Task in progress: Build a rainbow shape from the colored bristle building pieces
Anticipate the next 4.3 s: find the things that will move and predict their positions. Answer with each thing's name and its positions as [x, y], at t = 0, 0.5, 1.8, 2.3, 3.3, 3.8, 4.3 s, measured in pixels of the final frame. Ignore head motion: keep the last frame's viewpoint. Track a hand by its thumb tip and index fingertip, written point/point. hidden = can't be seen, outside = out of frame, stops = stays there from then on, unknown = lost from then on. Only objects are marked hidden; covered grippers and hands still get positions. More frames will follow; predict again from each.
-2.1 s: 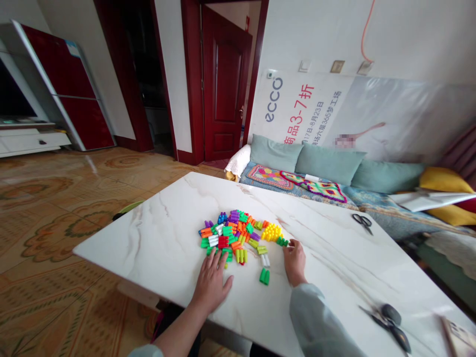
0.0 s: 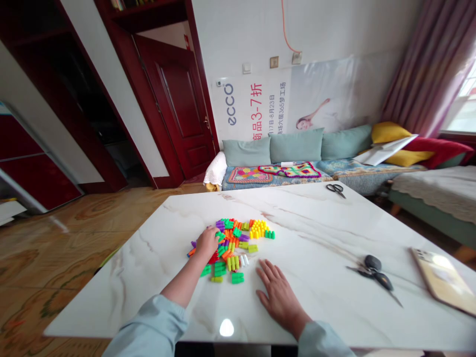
green building block: [217, 235] [260, 237] [266, 236] stops
green building block: hidden hidden hidden hidden [222, 245] [258, 240] hidden
left hand: [217, 237]/[221, 233] [261, 240]/[262, 236] [272, 248]/[278, 248] [240, 252]/[246, 246] [221, 248]/[224, 240] [256, 241]/[260, 240] unknown

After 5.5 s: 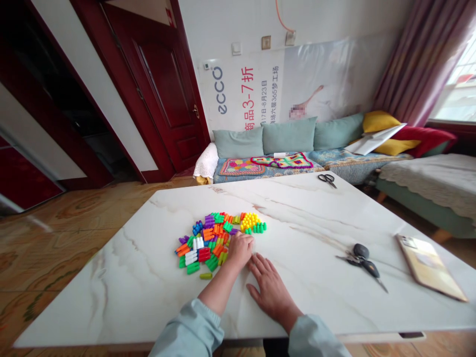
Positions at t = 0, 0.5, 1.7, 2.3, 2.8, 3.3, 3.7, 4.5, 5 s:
green building block: [228, 227] [228, 227] [228, 227] [228, 227] [228, 227] [228, 227] [228, 227] [225, 231] [260, 251]
left hand: [252, 241]/[256, 244] [253, 242]/[257, 244] [219, 280]/[217, 259] [218, 279]/[217, 258] [218, 279]/[218, 256] [216, 281]/[218, 256] [217, 278]/[218, 255] stops
right hand: [252, 287]/[246, 262] [252, 287]/[246, 262] [250, 284]/[248, 264] [250, 284]/[248, 264] [241, 248]/[237, 245] unknown

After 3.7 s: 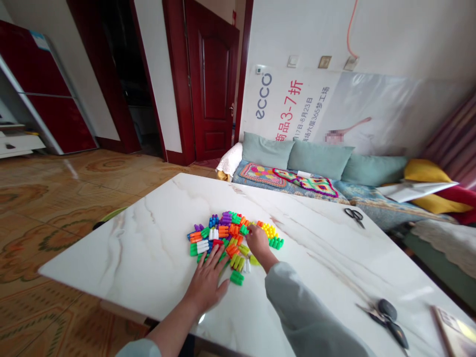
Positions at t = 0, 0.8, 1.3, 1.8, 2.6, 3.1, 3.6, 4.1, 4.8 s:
green building block: [245, 230] [246, 235] [280, 268] [270, 248] stops
green building block: [236, 218] [236, 218] [236, 218] [236, 218] [236, 218] [236, 218] [236, 218] [234, 221] [279, 273]
right hand: [252, 234]/[248, 229] [246, 231]/[246, 224] [284, 270]/[287, 267] [284, 260]/[284, 256] [268, 265]/[265, 255] [268, 264]/[265, 256] [242, 225]/[231, 215] [237, 222]/[228, 218] [286, 282]/[273, 263]

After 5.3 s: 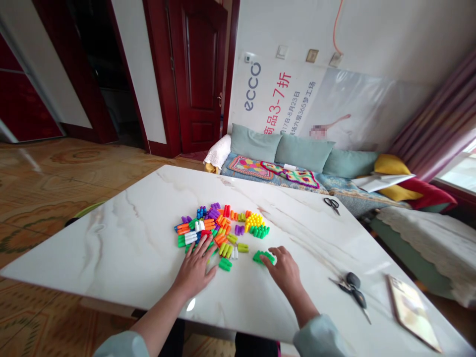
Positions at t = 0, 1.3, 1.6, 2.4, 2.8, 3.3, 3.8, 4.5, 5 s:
green building block: [260, 257] [258, 242] [254, 238] [249, 232] stops
green building block: [269, 258] hidden hidden [274, 258] [272, 256] [271, 254] [263, 245] [252, 238] [251, 234]
right hand: [265, 255]/[268, 252] [260, 244]/[259, 244] [259, 241]/[256, 236] [253, 246]/[248, 239] [261, 245]/[257, 238] [270, 260]/[270, 254] [267, 246]/[262, 246] [257, 254]/[247, 246] [255, 250]/[247, 242]

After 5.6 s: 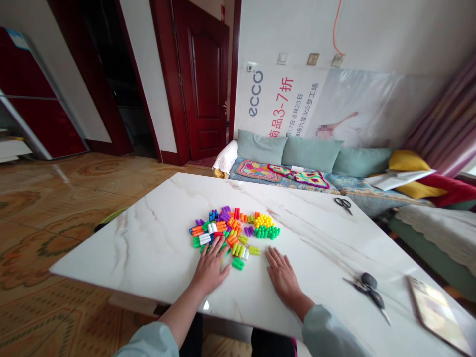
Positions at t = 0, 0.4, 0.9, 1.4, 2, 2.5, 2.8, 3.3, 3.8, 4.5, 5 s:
purple building block: [249, 231] [249, 231] [251, 231] [234, 224] hidden hidden hidden hidden hidden hidden hidden
lime building block: [251, 219] [251, 219] [251, 219] [251, 219] [251, 219] [248, 218] [232, 231] [230, 232] stops
orange building block: [257, 215] [257, 215] [257, 215] [257, 215] [257, 215] [257, 215] [257, 215] [258, 215] [247, 220] stops
left hand: [227, 265]/[231, 247] [227, 265]/[232, 247] [249, 236]/[251, 220] [234, 227]/[238, 218] [243, 220]/[248, 211] [245, 222]/[252, 215] [229, 227]/[237, 226] [252, 216]/[260, 212] [242, 218]/[243, 217] [224, 226]/[228, 212] [228, 223]/[230, 221]

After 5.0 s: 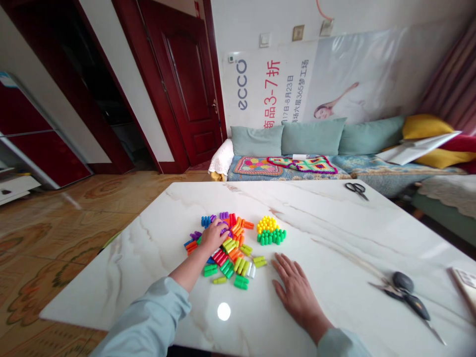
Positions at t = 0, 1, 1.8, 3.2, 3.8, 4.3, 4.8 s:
green building block: hidden [201, 242] [207, 232] [268, 245] [268, 241] stops
left hand: [227, 232]/[228, 229] [238, 252]/[239, 240] [207, 234]/[208, 228] [273, 256]/[276, 260] [270, 257]/[279, 251] [255, 264]/[262, 257] [191, 272]/[195, 266]

